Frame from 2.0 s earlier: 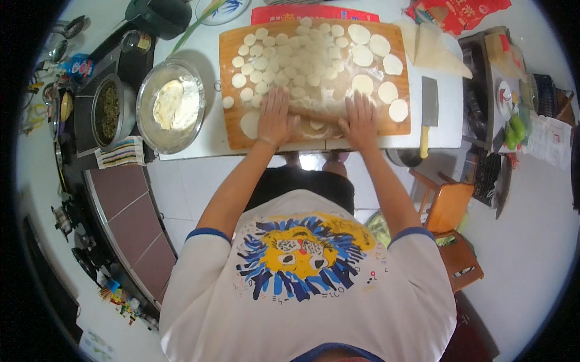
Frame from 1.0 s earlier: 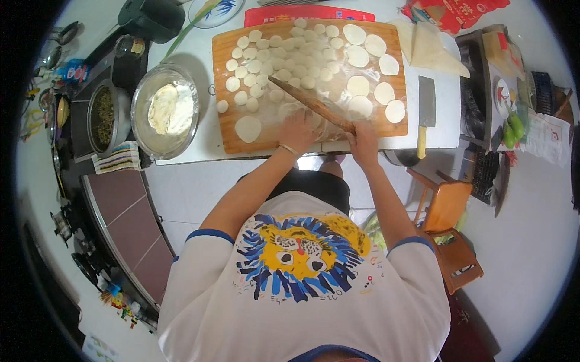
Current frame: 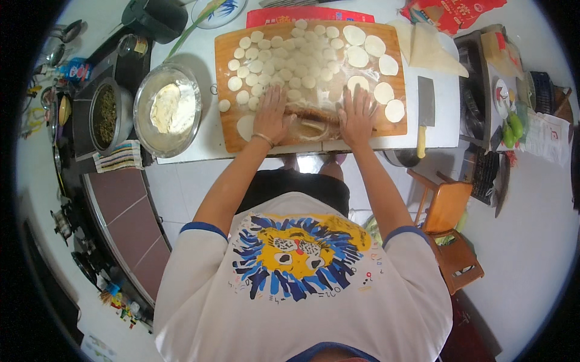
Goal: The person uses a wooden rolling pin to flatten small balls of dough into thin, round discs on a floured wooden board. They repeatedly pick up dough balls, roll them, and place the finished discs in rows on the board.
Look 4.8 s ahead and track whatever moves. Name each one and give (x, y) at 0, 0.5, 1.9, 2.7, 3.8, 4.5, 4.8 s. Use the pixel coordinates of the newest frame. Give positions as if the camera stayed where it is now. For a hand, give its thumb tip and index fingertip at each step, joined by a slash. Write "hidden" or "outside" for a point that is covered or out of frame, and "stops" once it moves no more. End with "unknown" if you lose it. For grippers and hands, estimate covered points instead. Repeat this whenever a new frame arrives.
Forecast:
wooden rolling pin: (314, 113) (316, 122) (311, 130) (332, 99) (314, 134) (311, 127) (318, 118)
left hand: (294, 117)/(283, 89) (306, 131)/(312, 109) (289, 136)/(283, 111) (311, 121)/(314, 112) (286, 135)/(283, 112) (289, 124)/(284, 98) (303, 149)/(306, 122)
right hand: (340, 116)/(347, 95) (340, 137)/(341, 123) (333, 132)/(341, 108) (352, 130)/(361, 123) (337, 143)/(342, 129) (336, 130)/(344, 109) (339, 135)/(343, 125)

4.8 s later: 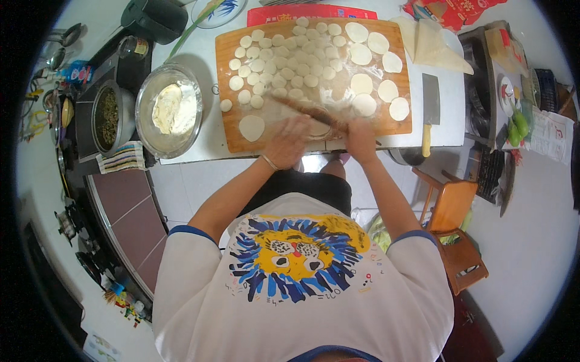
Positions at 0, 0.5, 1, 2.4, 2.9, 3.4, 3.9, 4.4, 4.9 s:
wooden rolling pin: (322, 117) (370, 85) (367, 93) (333, 105) (321, 131) (319, 120) (335, 105) (322, 121) (317, 139)
round dough piece: (316, 125) (323, 118) (320, 122) (264, 63) stops
round dough piece: (279, 93) (279, 93) (279, 93) (316, 124) stops
left hand: (307, 148)/(309, 121) (329, 123)/(331, 105) (319, 115)/(316, 108) (311, 129)/(312, 111) (296, 135)/(290, 109) (299, 120)/(286, 96) (320, 134)/(323, 116) (301, 127)/(290, 100) (296, 137)/(288, 109)
right hand: (343, 134)/(347, 123) (372, 127)/(380, 125) (367, 130)/(376, 127) (355, 132)/(361, 123) (338, 138)/(344, 113) (342, 132)/(344, 116) (360, 131)/(364, 120) (342, 120)/(349, 97) (342, 131)/(350, 106)

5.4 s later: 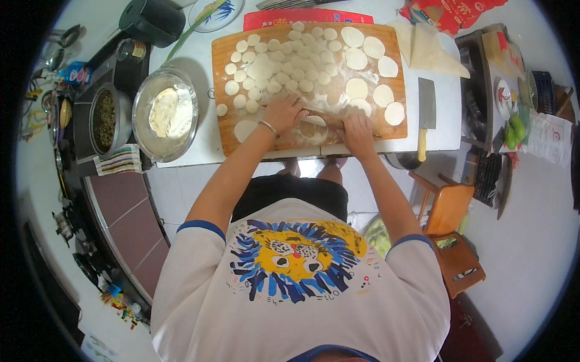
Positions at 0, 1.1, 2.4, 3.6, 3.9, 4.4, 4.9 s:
wooden rolling pin: (319, 113) (317, 122) (333, 115) (334, 112) (304, 122) (309, 114) (320, 106)
left hand: (304, 115)/(303, 103) (285, 127)/(282, 112) (300, 135)/(300, 111) (302, 138)/(307, 118) (281, 125)/(270, 103) (281, 109)/(269, 87) (312, 153)/(313, 126)
right hand: (339, 132)/(344, 119) (343, 144)/(349, 132) (355, 139)/(362, 130) (358, 136)/(363, 128) (328, 118)/(329, 101) (332, 111)/(339, 87) (354, 132)/(360, 122)

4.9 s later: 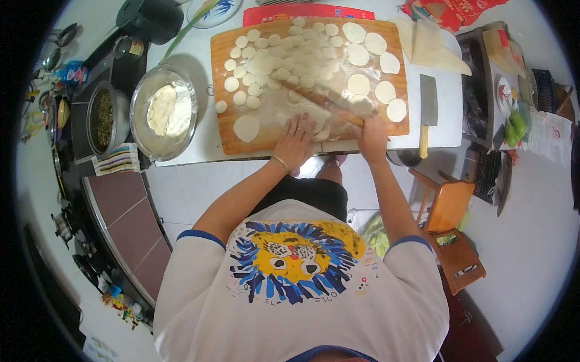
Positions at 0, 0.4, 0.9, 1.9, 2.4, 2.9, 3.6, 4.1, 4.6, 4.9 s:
wooden rolling pin: (322, 102) (357, 90) (336, 109) (312, 116) (312, 114) (331, 114) (316, 120) (317, 117) (308, 145) (313, 125)
round dough piece: (313, 121) (336, 97) stops
round dough piece: (295, 95) (302, 108) (309, 124) (305, 122) (305, 122) (309, 120) (314, 126) stops
left hand: (313, 150)/(314, 123) (324, 114)/(319, 88) (317, 151)/(321, 124) (285, 125)/(279, 97) (289, 123)/(279, 96) (315, 129)/(301, 101) (294, 122)/(286, 94) (295, 121)/(283, 94) (289, 138)/(276, 112) (294, 121)/(278, 96)
right hand: (356, 129)/(362, 119) (370, 132)/(379, 127) (363, 137)/(370, 128) (339, 127)/(346, 111) (339, 121)/(346, 98) (361, 136)/(365, 123) (344, 123)/(348, 103) (343, 119)/(348, 98) (332, 132)/(337, 109) (336, 132)/(344, 110)

